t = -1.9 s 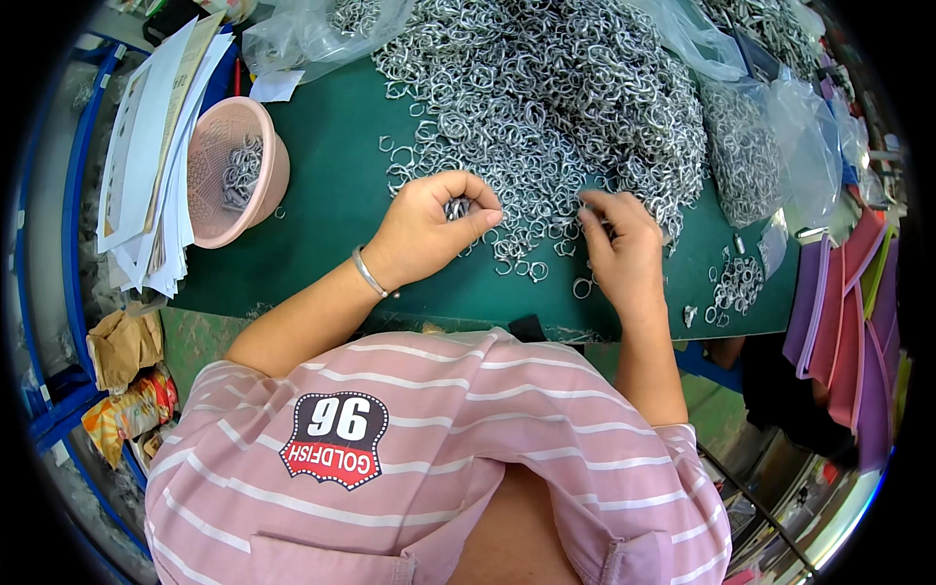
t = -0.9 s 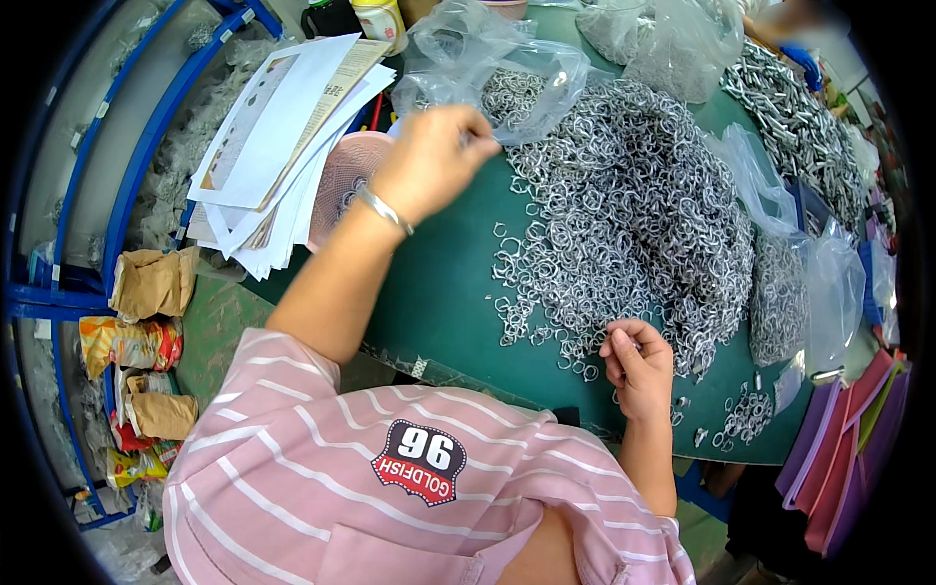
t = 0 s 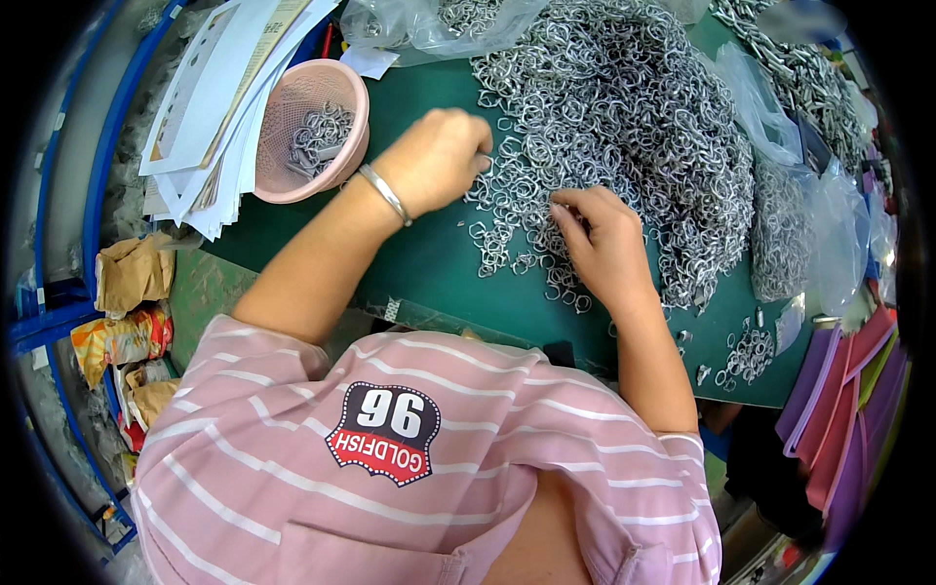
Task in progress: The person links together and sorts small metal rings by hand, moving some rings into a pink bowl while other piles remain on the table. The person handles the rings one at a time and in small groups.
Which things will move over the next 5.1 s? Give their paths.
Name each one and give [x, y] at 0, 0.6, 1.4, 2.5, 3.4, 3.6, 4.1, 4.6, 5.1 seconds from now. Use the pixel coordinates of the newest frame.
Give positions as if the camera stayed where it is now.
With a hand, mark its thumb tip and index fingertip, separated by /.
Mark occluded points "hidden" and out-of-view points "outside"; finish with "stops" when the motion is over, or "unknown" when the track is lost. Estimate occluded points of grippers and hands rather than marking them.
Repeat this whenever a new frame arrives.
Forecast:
bunch of small metal rings: hidden hidden [480, 185] [297, 129] hidden hidden [526, 218] [529, 228] [528, 235]
small cluster of metal rings: hidden hidden hidden hidden hidden hidden [595, 228] [608, 247] [612, 248]
left hand: [481, 160]/[480, 148] [476, 171]/[474, 164] [511, 191]/[508, 181] [330, 115]/[328, 105] [539, 237]/[549, 222] [536, 240]/[543, 229] [552, 233]/[556, 208] [564, 252]/[572, 201] [564, 260]/[576, 210]
right hand: [560, 211]/[560, 202] [526, 193]/[538, 186] [562, 222]/[568, 204] [568, 221]/[564, 203] [576, 244]/[576, 230] [570, 254]/[571, 239] [591, 239]/[597, 216] [579, 246]/[593, 213] [587, 247]/[600, 216]

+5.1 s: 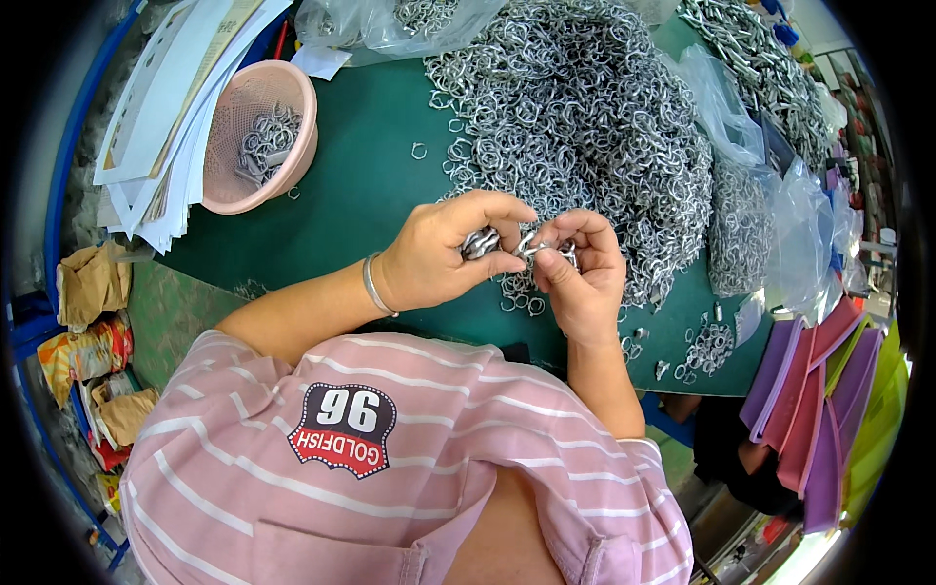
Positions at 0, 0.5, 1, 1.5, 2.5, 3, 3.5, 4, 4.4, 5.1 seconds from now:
bunch of small metal rings: [480, 241] [460, 210] [428, 196] [434, 204] [468, 209] [467, 205] [472, 201] [486, 222] [472, 194] [534, 236]
small cluster of metal rings: [566, 252] [575, 253] hidden hidden [526, 223] [547, 214] [558, 227] [564, 239] [560, 219] hidden
left hand: [516, 266]/[529, 215] [493, 223]/[506, 198] [457, 212]/[454, 195] [467, 221]/[462, 207] [501, 224]/[499, 224] [505, 224]/[503, 205] [512, 220]/[509, 205] [519, 239]/[520, 222] [508, 200]/[512, 199] [564, 237]/[572, 224]
right hand: [540, 251]/[554, 220] [563, 238]/[555, 219] [477, 250]/[483, 224] [491, 226]/[493, 216] [523, 222]/[515, 199] [537, 214]/[530, 198] [532, 217]/[538, 202] [534, 217]/[565, 197] [562, 203]/[554, 186] [556, 191]/[525, 181]

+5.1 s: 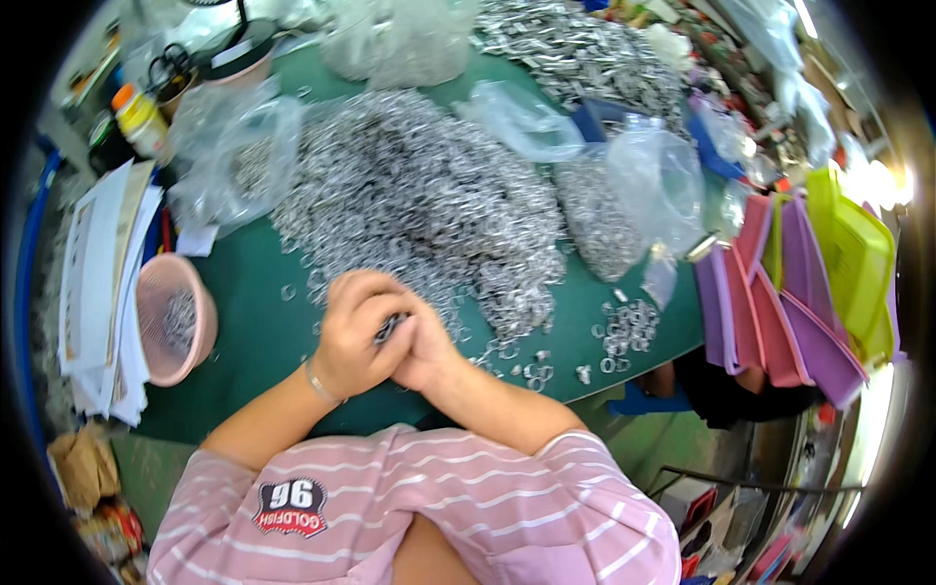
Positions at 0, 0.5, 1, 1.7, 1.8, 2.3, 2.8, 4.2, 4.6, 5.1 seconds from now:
bunch of small metal rings: hidden hidden hidden hidden hidden [376, 300] [380, 309] [316, 297] [317, 301] [325, 311]
left hand: [406, 318]/[403, 307] [367, 307]/[371, 301] [364, 305]/[362, 290] [343, 296]/[335, 290] [344, 292]/[340, 287] [363, 313]/[363, 298] [377, 323]/[373, 302] [337, 296]/[329, 288] [332, 302]/[328, 283] [331, 310]/[336, 301]
right hand: [400, 280]/[372, 284] [682, 164]/[682, 169] [427, 291]/[421, 279] [417, 294]/[418, 285] [415, 299]/[411, 291] [391, 303]/[393, 286] [388, 309]/[396, 289] [388, 269]/[390, 265] [371, 285]/[367, 270] [412, 273]/[407, 268]

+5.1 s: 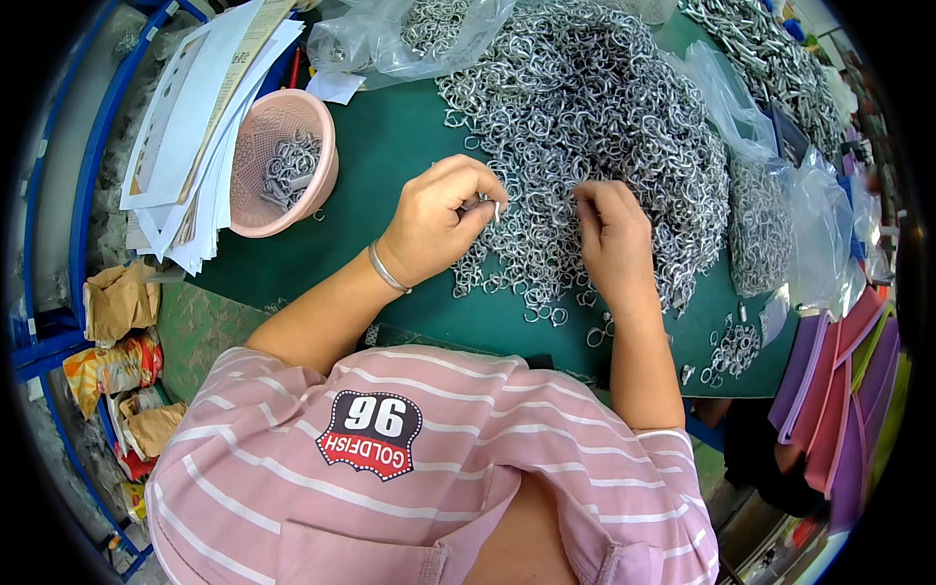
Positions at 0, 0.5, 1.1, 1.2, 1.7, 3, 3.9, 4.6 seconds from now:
bunch of small metal rings: [480, 205] [509, 220] [516, 226] [518, 228] [471, 193] [493, 213] [488, 214] [494, 220]
left hand: [486, 206]/[499, 198] [519, 227]/[529, 210] [502, 222]/[519, 210] [502, 223]/[520, 211] [489, 197]/[492, 183] [509, 218]/[515, 208] [504, 216]/[512, 203] [510, 225]/[517, 213]
right hand: [586, 199]/[583, 192] [557, 229]/[571, 203] [539, 215]/[543, 193] [541, 213]/[551, 188] [548, 210]/[537, 184] [572, 228]/[573, 210] [562, 232]/[561, 224] [571, 244]/[575, 237]

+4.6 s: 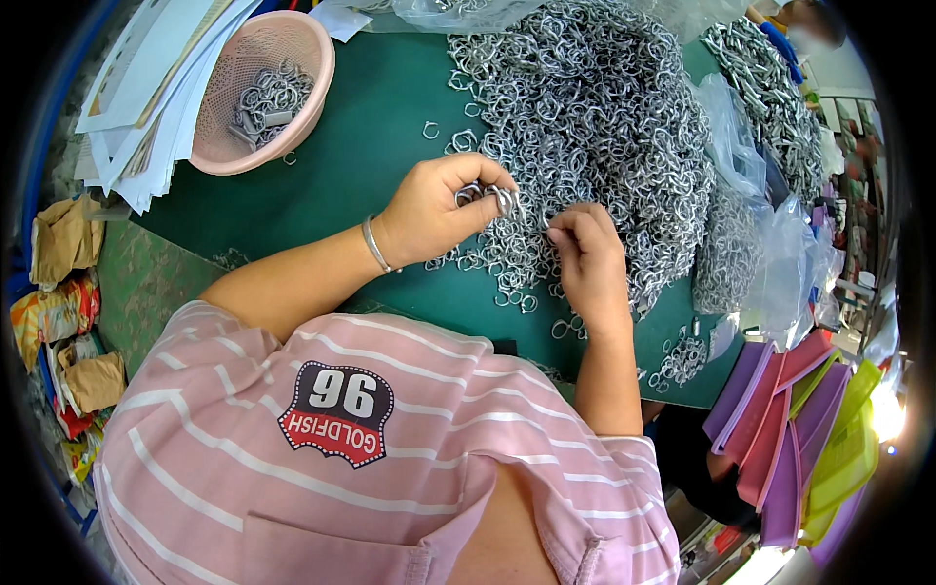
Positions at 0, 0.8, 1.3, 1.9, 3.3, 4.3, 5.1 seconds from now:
bunch of small metal rings: [484, 196] [493, 208] [470, 207] hidden [523, 157] [499, 144] [517, 165]
left hand: [500, 204]/[509, 193] [497, 214]/[512, 200] [484, 193]/[497, 187] [535, 180]/[545, 172] [549, 178]/[545, 168] [540, 160]/[533, 155] [546, 182]/[541, 166]
right hand: [553, 234]/[558, 227] [554, 218]/[556, 209] [564, 197]/[575, 182] [583, 192]/[585, 178] [580, 198]/[604, 183] [575, 202]/[580, 189] [556, 208]/[569, 197]

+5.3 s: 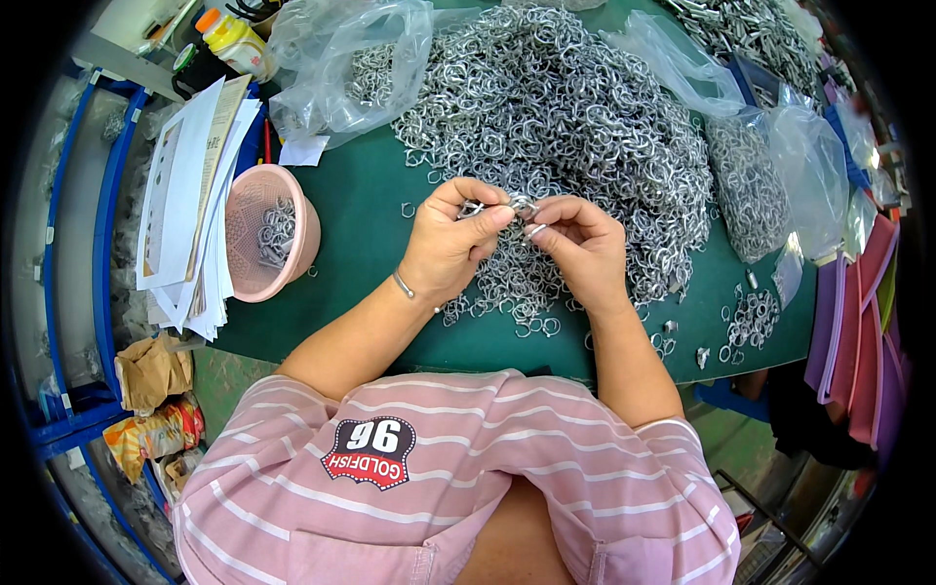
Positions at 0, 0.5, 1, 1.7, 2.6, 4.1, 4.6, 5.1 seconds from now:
bunch of small metal rings: [471, 209] [482, 226] [469, 229] [447, 254] [449, 239] [464, 235] [470, 245] [390, 219]
single metal ring: hidden hidden hidden hidden hidden [551, 227] [516, 243] [406, 213]
left hand: [501, 213]/[491, 200] [521, 237]/[508, 225] [474, 186]/[486, 203] [455, 215]/[464, 223] [480, 232]/[481, 232] [496, 244]/[494, 231] [499, 252]/[498, 237] [409, 213]/[412, 202]
right hand: [533, 231]/[539, 215] [542, 226]/[559, 188] [568, 209]/[551, 191] [532, 207]/[523, 195] [518, 250]/[516, 248] [555, 237]/[548, 223] [523, 255]/[532, 208] [480, 221]/[478, 211]

